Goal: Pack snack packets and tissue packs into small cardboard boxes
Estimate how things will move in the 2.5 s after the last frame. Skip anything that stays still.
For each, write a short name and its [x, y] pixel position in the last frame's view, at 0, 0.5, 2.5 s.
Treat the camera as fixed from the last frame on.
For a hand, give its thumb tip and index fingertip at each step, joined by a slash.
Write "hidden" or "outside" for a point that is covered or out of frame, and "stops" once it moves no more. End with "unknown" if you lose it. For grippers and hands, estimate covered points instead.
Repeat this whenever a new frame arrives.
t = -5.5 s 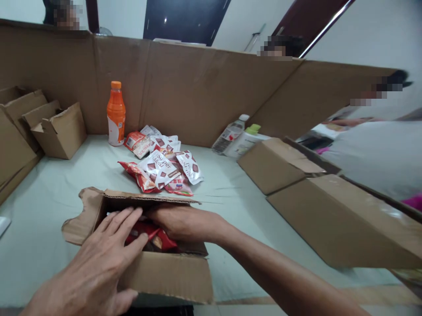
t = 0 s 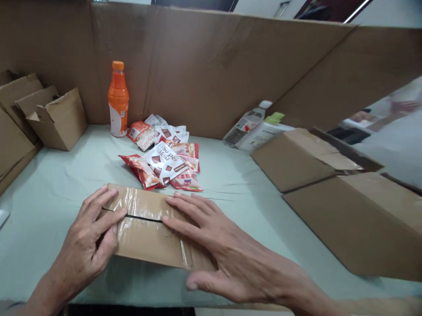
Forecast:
small taped cardboard box: [155, 228] [187, 244] [267, 155]
left hand: [109, 223]/[128, 213] [134, 232]/[157, 219] [140, 214]/[143, 199]
right hand: [181, 289]/[161, 221] [211, 295]/[185, 236] [181, 173]/[185, 164]

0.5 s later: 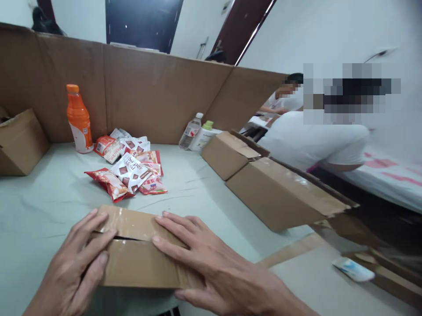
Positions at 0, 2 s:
small taped cardboard box: [142, 248] [204, 158]
left hand: [97, 252]/[118, 232] [111, 231]/[112, 214]
right hand: [175, 293]/[147, 242] [147, 182]/[151, 173]

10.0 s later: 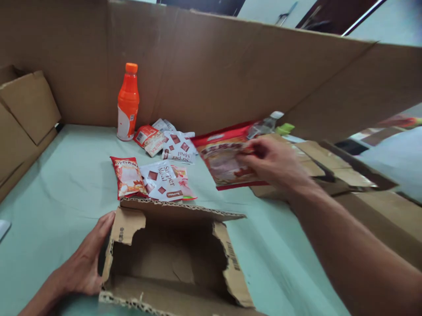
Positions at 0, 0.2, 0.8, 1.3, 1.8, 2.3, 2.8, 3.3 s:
cardboard box with torn flaps: [171, 259] [171, 257] [170, 251] [166, 249] [171, 244] [170, 246] [172, 249] [175, 252]
large red snack packet: hidden hidden [193, 275] [162, 257] [156, 245] [170, 253] stops
white Super Meal packet: [162, 181] [162, 181] [162, 181] [162, 181] [162, 181] [162, 181] [165, 176] [256, 268]

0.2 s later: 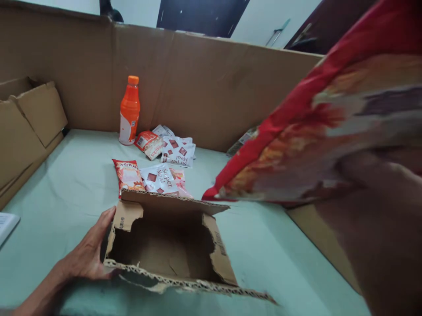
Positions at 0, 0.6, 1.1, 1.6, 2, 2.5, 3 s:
cardboard box with torn flaps: [167, 248] [166, 242] [163, 241] [168, 237] [167, 240] [169, 243] [172, 245]
large red snack packet: hidden [181, 248] [158, 244] [155, 238] [166, 242] stops
white Super Meal packet: [159, 179] [159, 179] [159, 179] [159, 179] [159, 179] [163, 175] [222, 231]

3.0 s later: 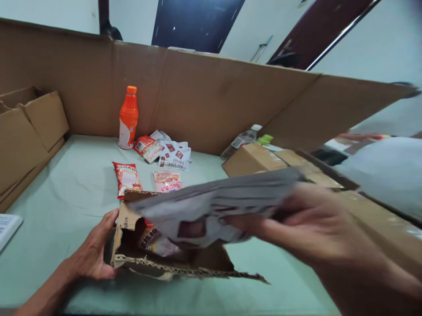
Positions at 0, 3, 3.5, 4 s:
cardboard box with torn flaps: [171, 241] [167, 242] [169, 243] [164, 232]
white Super Meal packet: [211, 212] [158, 252] stops
white Super Meal packet: [175, 155] [159, 236] [159, 238] [176, 234]
left hand: [118, 268]/[116, 210] [121, 273]/[114, 212] [123, 272]/[117, 211] [121, 259]/[115, 206]
right hand: [214, 214]/[217, 214] [186, 248]/[194, 265] [191, 252]/[187, 261] [223, 250]/[240, 268]

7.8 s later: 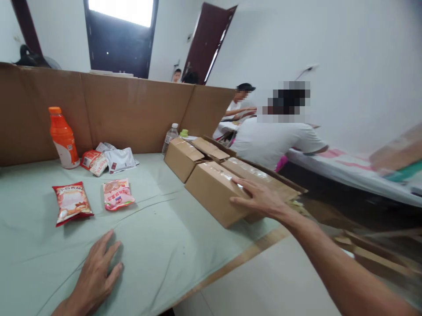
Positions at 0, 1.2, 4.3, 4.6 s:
cardboard box with torn flaps: [221, 190] [215, 200] stops
open brown cardboard box: hidden outside [113, 285] [118, 283]
small red and white snack bag: [72, 203] [72, 203] [72, 229] hidden
small pink snack packet: [118, 194] [110, 188] [100, 189] [100, 189]
left hand: [115, 261]/[121, 245] outside outside/[45, 265] outside/[48, 263]
right hand: [231, 195]/[230, 184] [119, 205]/[122, 190] [92, 237]/[93, 231] unknown

